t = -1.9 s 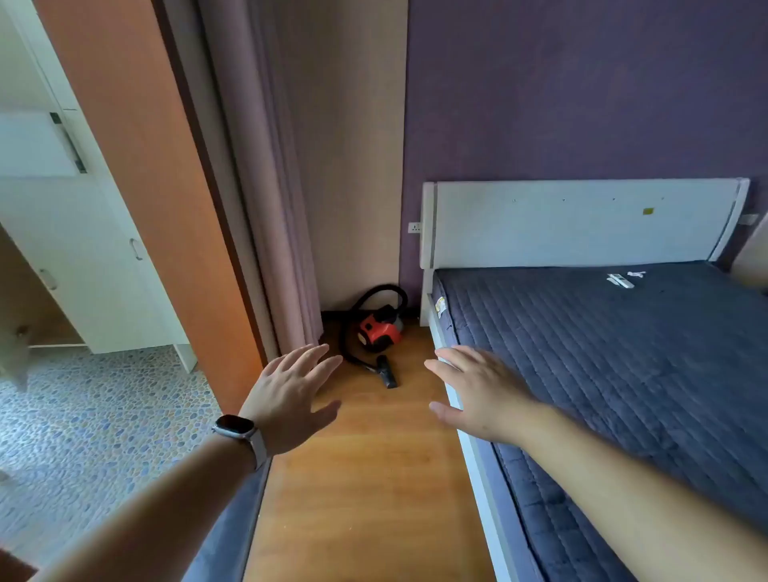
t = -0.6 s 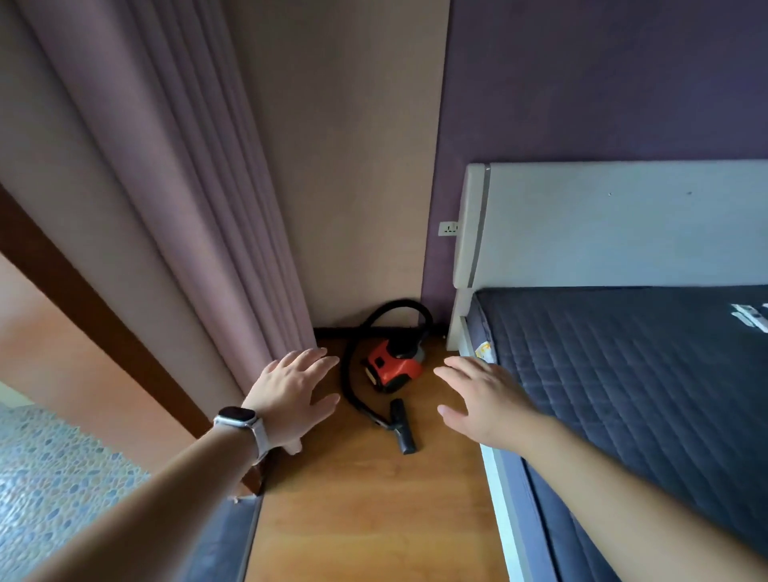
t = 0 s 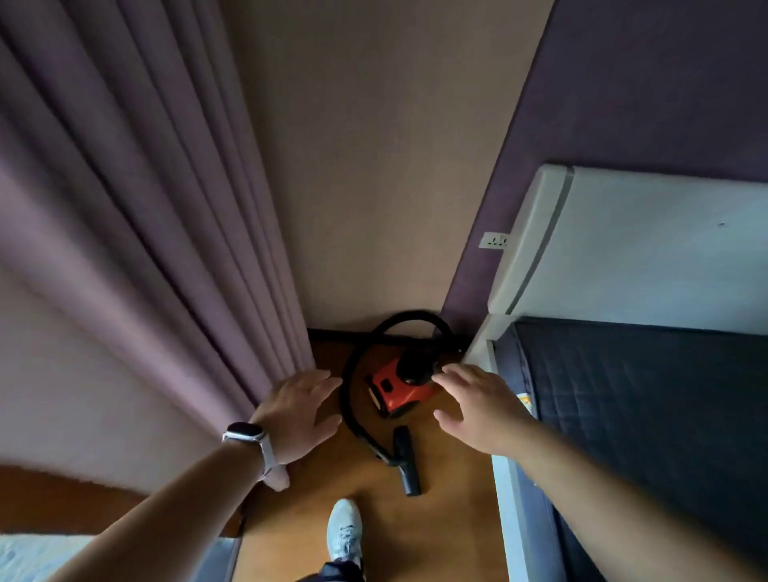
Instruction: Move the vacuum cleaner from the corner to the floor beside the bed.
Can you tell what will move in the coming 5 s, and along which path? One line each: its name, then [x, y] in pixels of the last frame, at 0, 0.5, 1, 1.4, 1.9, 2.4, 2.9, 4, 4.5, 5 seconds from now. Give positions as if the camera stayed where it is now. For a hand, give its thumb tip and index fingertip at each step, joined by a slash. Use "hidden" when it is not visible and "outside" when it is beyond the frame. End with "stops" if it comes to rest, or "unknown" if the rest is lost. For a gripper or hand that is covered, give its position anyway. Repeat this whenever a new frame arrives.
red vacuum cleaner with black hose: [402, 382] [402, 382] [402, 382] [398, 382] [401, 386] [400, 387] [408, 389] [391, 301] [371, 293] [337, 410]
left hand: [339, 411]/[339, 370] [361, 341]/[360, 320] [384, 375]/[376, 368] [376, 413]/[370, 414] [372, 429]/[361, 433] [375, 422]/[373, 429] [376, 414]/[372, 410] [338, 274]/[325, 271] [353, 271]/[336, 281] [329, 449]/[303, 465]
right hand: [434, 408]/[432, 370] [423, 334]/[423, 313] [424, 350]/[420, 339] [410, 370]/[406, 359] [405, 374]/[409, 368] [405, 375]/[410, 367] [412, 378]/[418, 368] [407, 269]/[421, 267] [398, 261]/[413, 252] [359, 369]/[358, 354]

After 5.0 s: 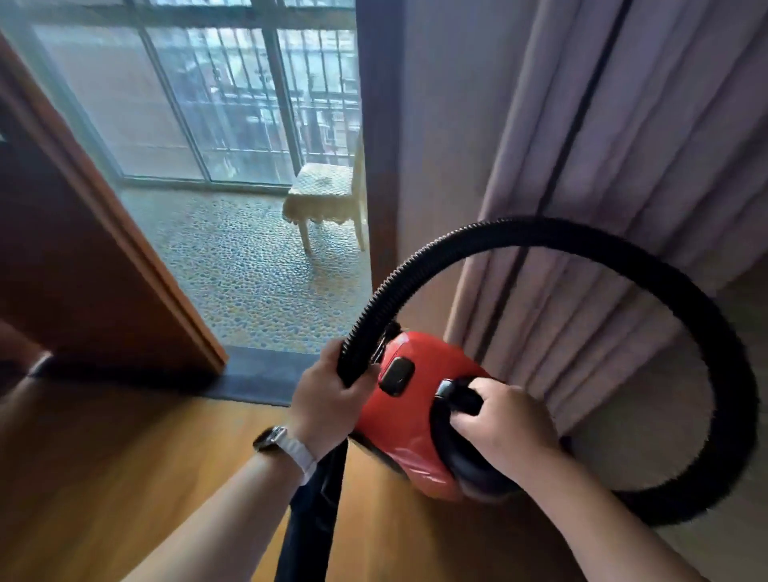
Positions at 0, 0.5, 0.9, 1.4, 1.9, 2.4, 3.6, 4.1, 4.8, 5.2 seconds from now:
red vacuum cleaner with black hose: [426, 410] [127, 420] outside outside outside outside outside outside hidden hidden
left hand: [374, 371]/[364, 355] [59, 382]/[59, 372] outside outside outside outside outside unknown
right hand: [452, 409]/[470, 411] [153, 404]/[185, 384] outside outside outside outside outside outside unknown

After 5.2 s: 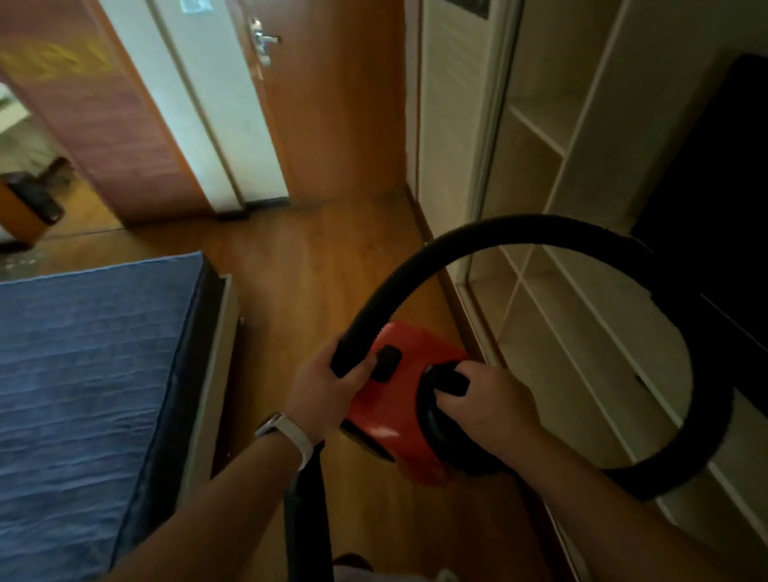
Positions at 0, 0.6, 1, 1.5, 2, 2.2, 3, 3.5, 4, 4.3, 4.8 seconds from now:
red vacuum cleaner with black hose: [415, 398] [330, 249] [292, 192] [278, 147] [240, 114] [220, 115] [156, 104] [118, 85] [64, 98] [22, 96] outside
left hand: [373, 358]/[365, 341] [300, 228]/[294, 218] [262, 180]/[256, 174] [252, 138]/[246, 136] [216, 114]/[209, 111] [199, 116]/[190, 105] [134, 100]/[125, 93] [92, 90]/[82, 82] [36, 103]/[27, 99] outside outside
right hand: [435, 387]/[454, 399] [346, 240]/[356, 243] [309, 185]/[317, 186] [290, 140]/[293, 142] [250, 109]/[254, 107] [228, 110]/[231, 110] [161, 98]/[168, 103] [126, 84]/[130, 81] [70, 94]/[76, 92] [29, 92]/[35, 89] outside

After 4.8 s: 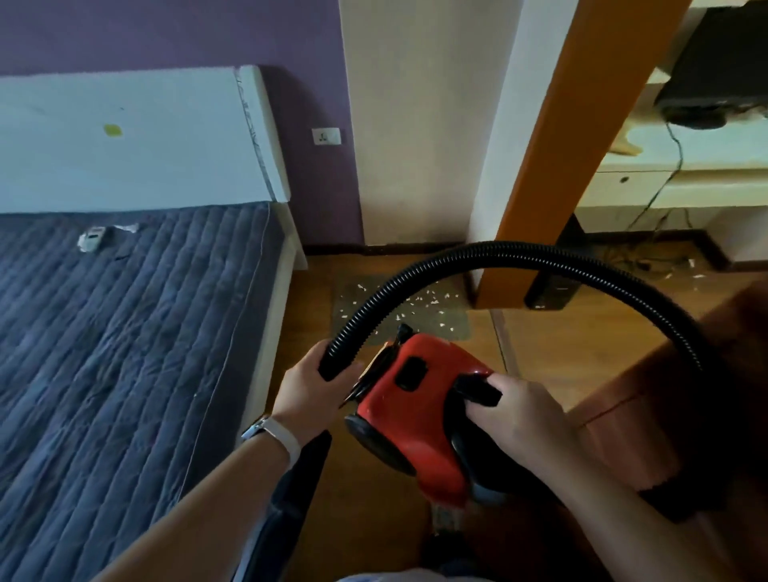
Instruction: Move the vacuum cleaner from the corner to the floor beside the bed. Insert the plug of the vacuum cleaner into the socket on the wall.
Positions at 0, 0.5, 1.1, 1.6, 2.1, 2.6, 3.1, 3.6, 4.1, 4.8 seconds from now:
red vacuum cleaner with black hose: [432, 410] [383, 274] [329, 233] [313, 251] [311, 306] [314, 352] [315, 358] [316, 357] [310, 352] [321, 349]
left hand: [362, 365]/[353, 349] [317, 256]/[309, 251] [273, 228]/[264, 224] [273, 261]/[261, 256] [296, 308]/[290, 311] [305, 355]/[303, 357] [310, 358]/[309, 360] [308, 355]/[307, 357] [306, 329]/[305, 328] [320, 318]/[313, 324]
right hand: [467, 400]/[488, 412] [403, 261]/[418, 268] [345, 228]/[352, 230] [326, 248]/[324, 247] [322, 304]/[329, 301] [316, 348]/[322, 345] [313, 355]/[317, 349] [311, 359]/[311, 357] [321, 332]/[314, 334] [331, 330]/[328, 327]

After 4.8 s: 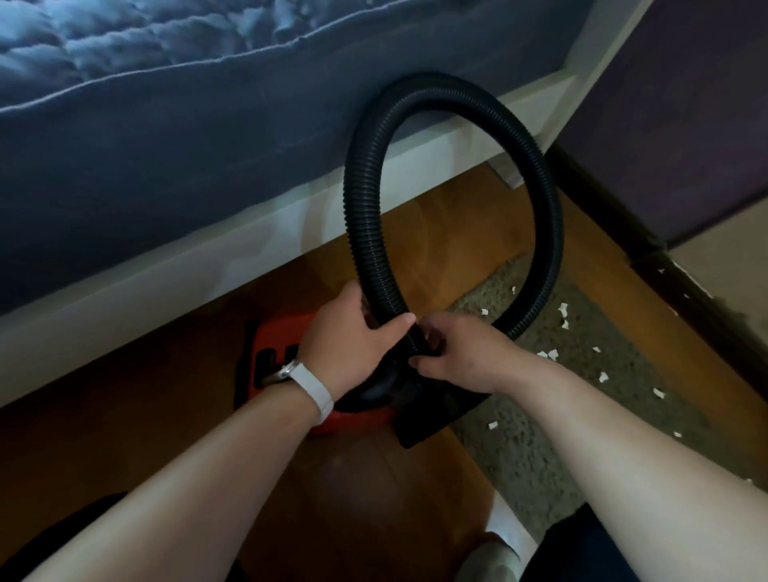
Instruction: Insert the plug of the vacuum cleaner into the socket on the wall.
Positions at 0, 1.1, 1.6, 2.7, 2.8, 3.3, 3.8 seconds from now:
red vacuum cleaner with black hose: [330, 382] [292, 381] [290, 381] [282, 381] [286, 387] [305, 386] [297, 387]
black power cord with plug: [245, 366] [245, 366] [245, 390] [209, 380] [205, 359] [151, 353] [114, 452]
left hand: [414, 314]/[388, 302] [237, 375]/[233, 353] [243, 415]/[241, 408] [195, 382]/[201, 397] [186, 369]/[192, 382] [151, 332]/[150, 369] [99, 420]/[94, 446]
right hand: [408, 362]/[414, 342] [287, 377]/[300, 360] [289, 365]/[316, 360] [282, 371]/[320, 362] [283, 377]/[320, 365] [299, 375]/[331, 361] [294, 378]/[330, 364]

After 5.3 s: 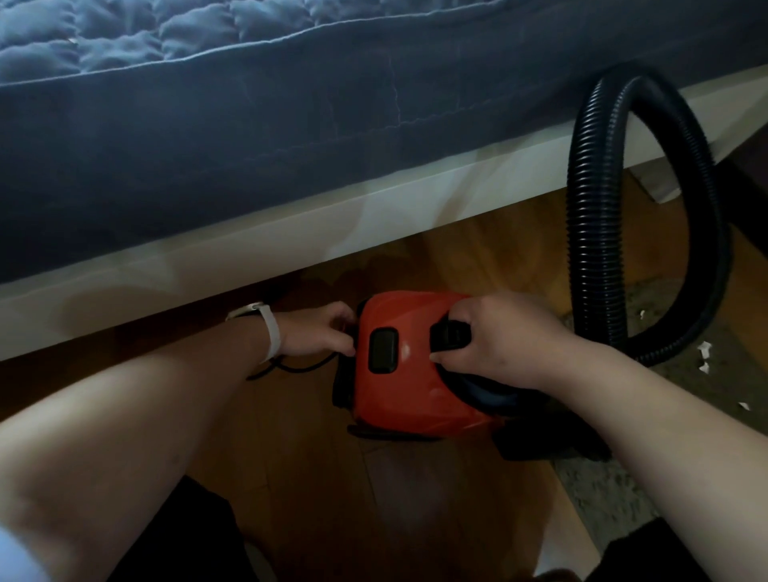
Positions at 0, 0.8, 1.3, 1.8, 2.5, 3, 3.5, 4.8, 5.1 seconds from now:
red vacuum cleaner with black hose: [422, 364] [422, 342] [415, 349] [419, 354] [430, 355] [432, 340] [429, 350] [439, 354] [443, 346]
black power cord with plug: [306, 364] [308, 330] [301, 311] [298, 316] [337, 246] [276, 355] [295, 350] [299, 330] [342, 366]
left hand: [358, 355]/[359, 329] [333, 290]/[330, 298] [312, 270]/[319, 280] [295, 258]/[299, 274] [318, 199]/[332, 217] [242, 364]/[239, 372] [288, 334]/[287, 340] [331, 277]/[344, 285] [355, 351]/[323, 367]
right hand: [431, 354]/[464, 352] [433, 328]/[464, 332] [423, 335]/[456, 338] [425, 340]/[454, 339] [434, 342]/[467, 341] [439, 322]/[472, 327] [437, 335]/[469, 338] [446, 342]/[470, 339] [450, 335]/[473, 334]

